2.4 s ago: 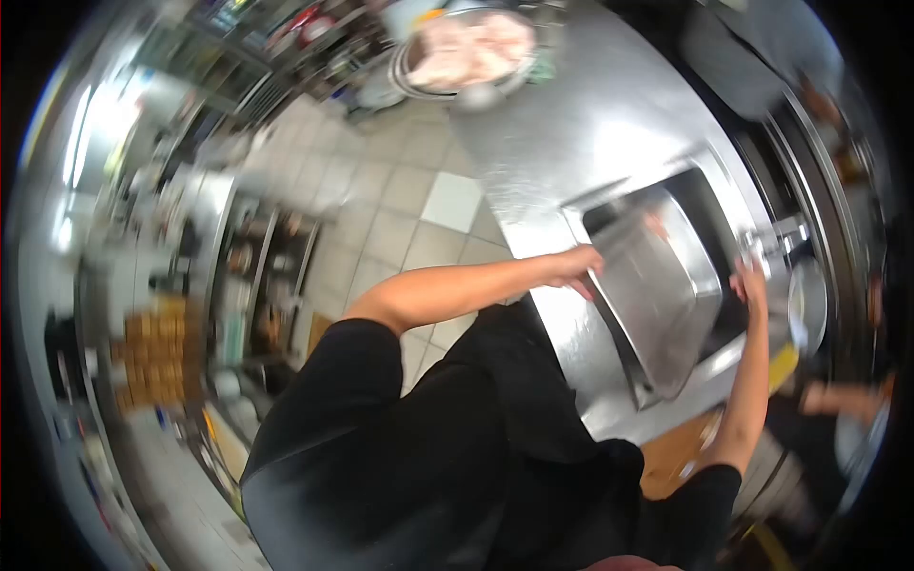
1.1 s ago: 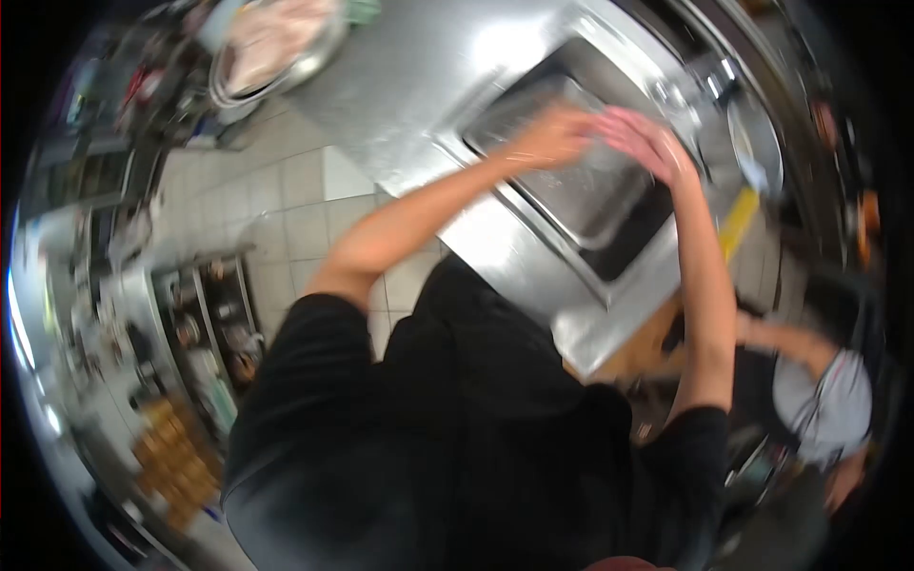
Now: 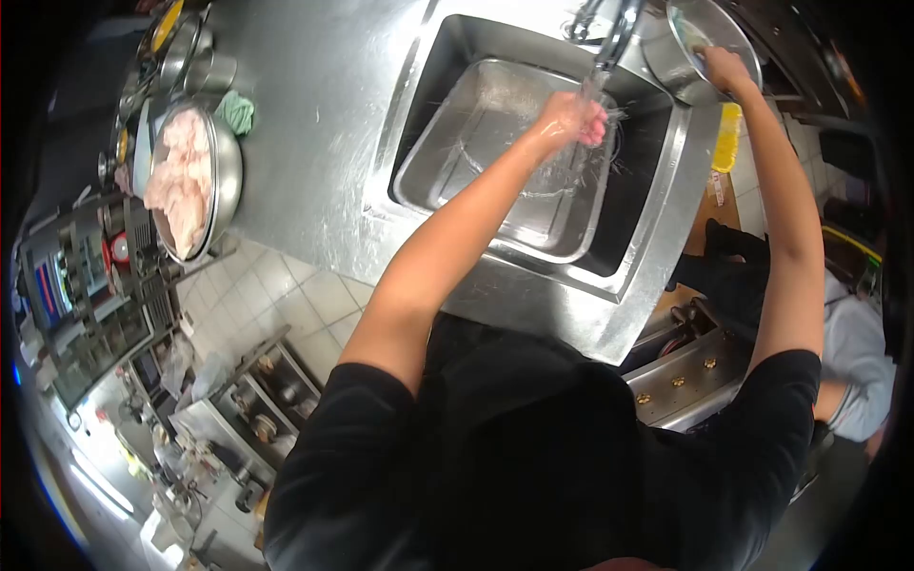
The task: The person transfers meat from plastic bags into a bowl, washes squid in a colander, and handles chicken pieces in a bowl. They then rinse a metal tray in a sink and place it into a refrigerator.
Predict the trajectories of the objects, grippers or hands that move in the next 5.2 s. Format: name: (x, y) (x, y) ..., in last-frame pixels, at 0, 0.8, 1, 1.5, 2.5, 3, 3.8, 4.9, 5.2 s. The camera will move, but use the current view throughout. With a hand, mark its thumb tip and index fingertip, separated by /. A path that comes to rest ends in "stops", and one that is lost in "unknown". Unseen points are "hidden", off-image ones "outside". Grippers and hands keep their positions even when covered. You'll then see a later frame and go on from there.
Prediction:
rectangular metal tray: (507, 160) (498, 159) (501, 159) (506, 160) (508, 130) (501, 106) (492, 170) (497, 165) (500, 156)
blue-green sponge: (694, 43) (466, 80) (436, 123) (557, 125) (709, 59) stops
left hand: (594, 108)/(597, 120) (517, 247)/(500, 235) (502, 247)/(504, 236) (475, 232)/(474, 224) (559, 145)/(570, 137) (590, 90)/(586, 94) (534, 249)/(532, 238) (528, 177)/(534, 180) (595, 166)/(597, 161)
right hand: (714, 66)/(697, 42) (468, 98)/(466, 77) (458, 150)/(441, 114) (569, 147)/(557, 130) (727, 76)/(716, 48) (609, 73)/(585, 60) (486, 81)/(468, 84) (570, 149)/(571, 157) (578, 159)/(573, 166)

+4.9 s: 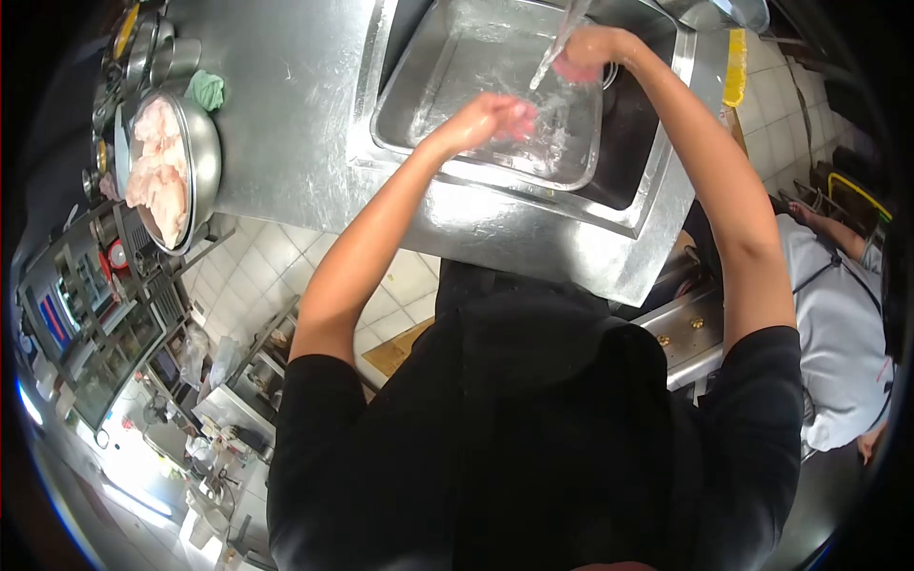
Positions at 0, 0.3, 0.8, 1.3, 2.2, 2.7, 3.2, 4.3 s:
rectangular metal tray: (488, 93) (491, 87) (491, 80) (491, 81) (560, 70) (551, 48) (539, 21) (148, 390)
left hand: (525, 103)/(532, 107) (598, 90)/(600, 85) (604, 153)/(598, 112) (575, 174)/(576, 171) (561, 41)/(530, 49) unknown
right hand: (569, 72)/(570, 82) (579, 78)/(573, 86) (548, 50)/(538, 55) outside outside unknown

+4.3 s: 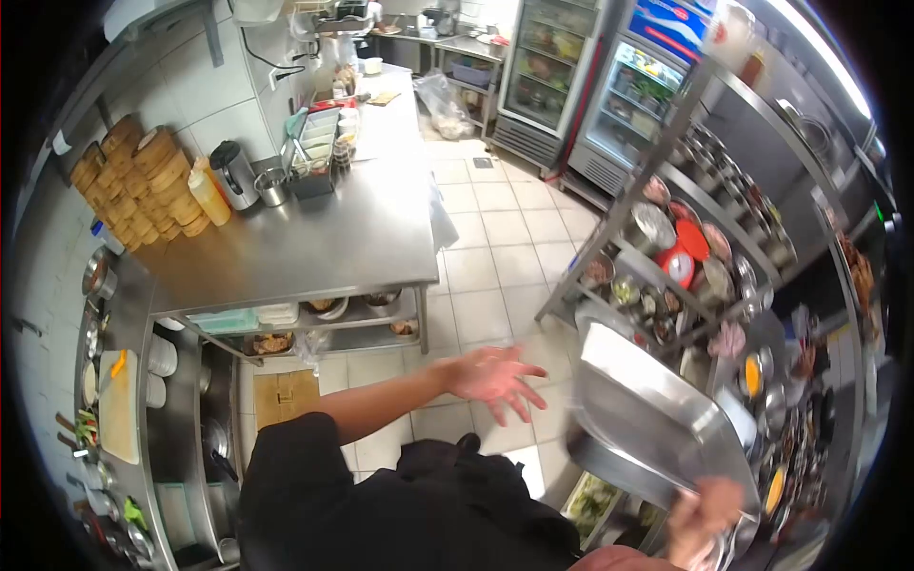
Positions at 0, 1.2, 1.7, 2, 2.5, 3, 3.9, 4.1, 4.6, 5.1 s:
rectangular metal tray: (654, 425) (465, 52) (429, 35) (398, 16) (355, 5) (319, 24) (296, 58) (291, 63) (285, 68) (284, 70)
left hand: (523, 345)/(546, 378) (451, 70)/(451, 71) (422, 49)/(422, 49) (399, 29)/(399, 28) (352, 9)/(357, 6) (319, 28)/(323, 26) (296, 57)/(289, 64) (291, 60)/(284, 67) stops
right hand: (687, 490)/(698, 494) (513, 86)/(513, 86) (487, 86)/(486, 87) (458, 70)/(457, 71) (389, 32)/(387, 32) (363, 24)/(361, 24) (307, 46)/(306, 48) (302, 66)/(302, 67) (298, 88)/(298, 89) (302, 82)/(303, 81)

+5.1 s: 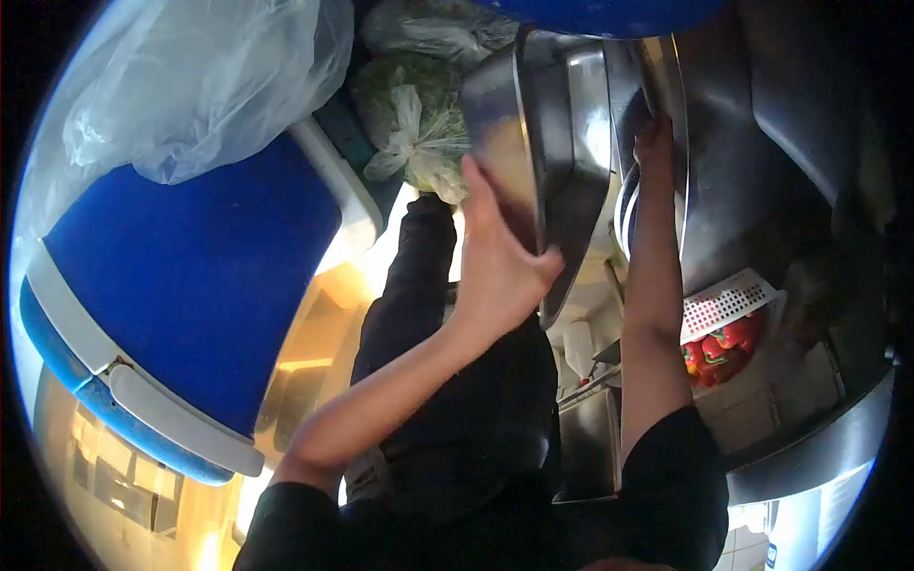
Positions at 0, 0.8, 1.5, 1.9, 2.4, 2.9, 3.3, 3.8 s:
rectangular metal tray: (540, 157) (588, 106) (598, 102) (610, 100) (606, 75) (593, 89) hidden hidden
stack of cream plastic baskets: (658, 71) (662, 84) (662, 89) (668, 94) (655, 90) (642, 100) (642, 87) hidden
left hand: (544, 245)/(462, 159) (565, 134)/(526, 87) (565, 72)/(538, 60) (582, 62)/(558, 51) (605, 59)/(584, 52) (584, 74)/(588, 73) (602, 97)/(606, 89) (519, 370)/(532, 364)
right hand: (662, 110)/(659, 121) (657, 151)/(661, 159) (662, 135)/(657, 145) (662, 136)/(658, 144) (629, 125)/(636, 129) (645, 177)/(633, 167) (665, 132)/(670, 120) (530, 370)/(533, 361)

